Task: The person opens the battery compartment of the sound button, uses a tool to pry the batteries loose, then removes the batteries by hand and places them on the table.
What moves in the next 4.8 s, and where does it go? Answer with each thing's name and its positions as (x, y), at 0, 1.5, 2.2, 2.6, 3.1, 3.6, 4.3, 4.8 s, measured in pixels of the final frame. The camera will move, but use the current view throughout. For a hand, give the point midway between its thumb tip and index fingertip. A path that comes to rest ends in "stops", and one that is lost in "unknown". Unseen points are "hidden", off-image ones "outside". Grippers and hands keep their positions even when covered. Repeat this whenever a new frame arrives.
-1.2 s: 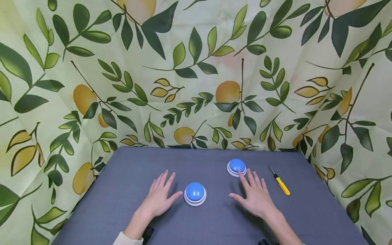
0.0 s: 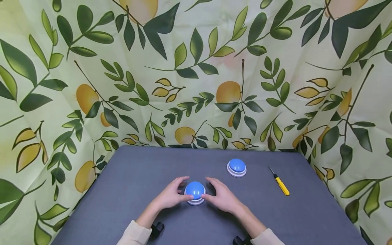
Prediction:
blue and white sound button: (195, 193) (199, 188) (204, 179) (205, 175) (208, 172) (208, 169) (208, 167) (208, 171)
left hand: (192, 189) (197, 189) (201, 179) (203, 174) (206, 175) (205, 169) stops
right hand: (205, 188) (203, 188) (209, 179) (211, 175) (215, 172) stops

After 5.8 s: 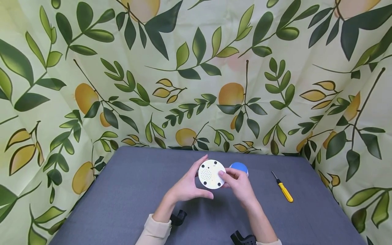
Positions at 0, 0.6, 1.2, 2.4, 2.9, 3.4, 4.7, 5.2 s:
blue and white sound button: (212, 174) (211, 177) (209, 173) (214, 176) (215, 178) (213, 176) (193, 165) (189, 162)
small white battery cover: hidden hidden hidden (223, 173) (225, 175) (223, 175) (219, 159) (214, 155)
left hand: (213, 177) (215, 178) (213, 175) (218, 178) (221, 180) (218, 178) (196, 166) (192, 164)
right hand: (220, 175) (218, 176) (220, 174) (221, 174) (223, 175) (222, 173) (225, 161) (219, 155)

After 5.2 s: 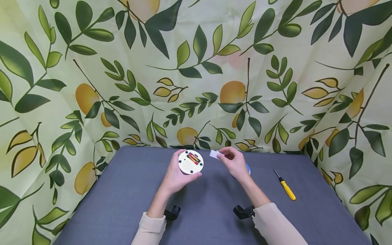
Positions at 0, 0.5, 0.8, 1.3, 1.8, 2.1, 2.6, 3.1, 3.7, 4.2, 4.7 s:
blue and white sound button: (190, 162) (188, 162) (188, 163) (187, 162) (188, 162) (188, 163) (190, 164) (193, 165) (198, 168) stops
small white battery cover: (216, 154) (208, 161) (207, 165) (204, 170) (204, 169) (206, 169) (206, 169) (206, 169) hidden hidden hidden
left hand: (194, 163) (191, 163) (191, 163) (190, 163) (191, 163) (191, 163) (193, 164) (197, 166) (202, 169) stops
right hand: (221, 155) (211, 161) (210, 165) (206, 169) (208, 168) (210, 166) (212, 172) (228, 176) (250, 180) (267, 184) (282, 186)

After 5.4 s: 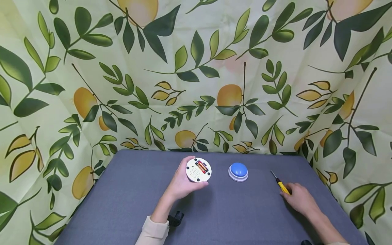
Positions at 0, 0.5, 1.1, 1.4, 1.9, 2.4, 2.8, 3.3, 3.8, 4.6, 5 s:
yellow-handled screwdriver: (282, 186) (282, 185) (286, 180) (285, 179) (277, 176) (267, 173) (260, 169) (252, 166) (245, 163) (238, 166) (236, 168)
right hand: (287, 192) (291, 192) (292, 183) (292, 180) (285, 175) (275, 172) (268, 168) (257, 165) (252, 162) (244, 164) (243, 166)

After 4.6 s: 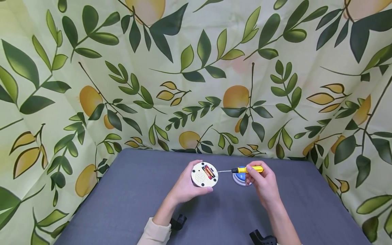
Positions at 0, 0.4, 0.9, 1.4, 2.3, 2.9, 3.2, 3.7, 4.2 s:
yellow-handled screwdriver: (243, 170) (242, 172) (240, 175) (240, 175) (239, 176) (238, 176) (238, 176) (239, 176) (240, 173)
right hand: (250, 169) (249, 170) (247, 172) (245, 172) (244, 175) (244, 176) (244, 177) (244, 177) (245, 174)

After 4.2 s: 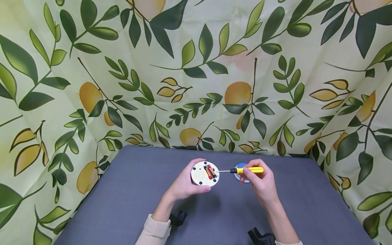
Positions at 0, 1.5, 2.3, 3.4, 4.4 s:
blue and white sound button: (205, 174) (211, 181) (213, 185) stops
left hand: (209, 175) (216, 182) (218, 187) stops
right hand: (247, 171) (240, 165) stops

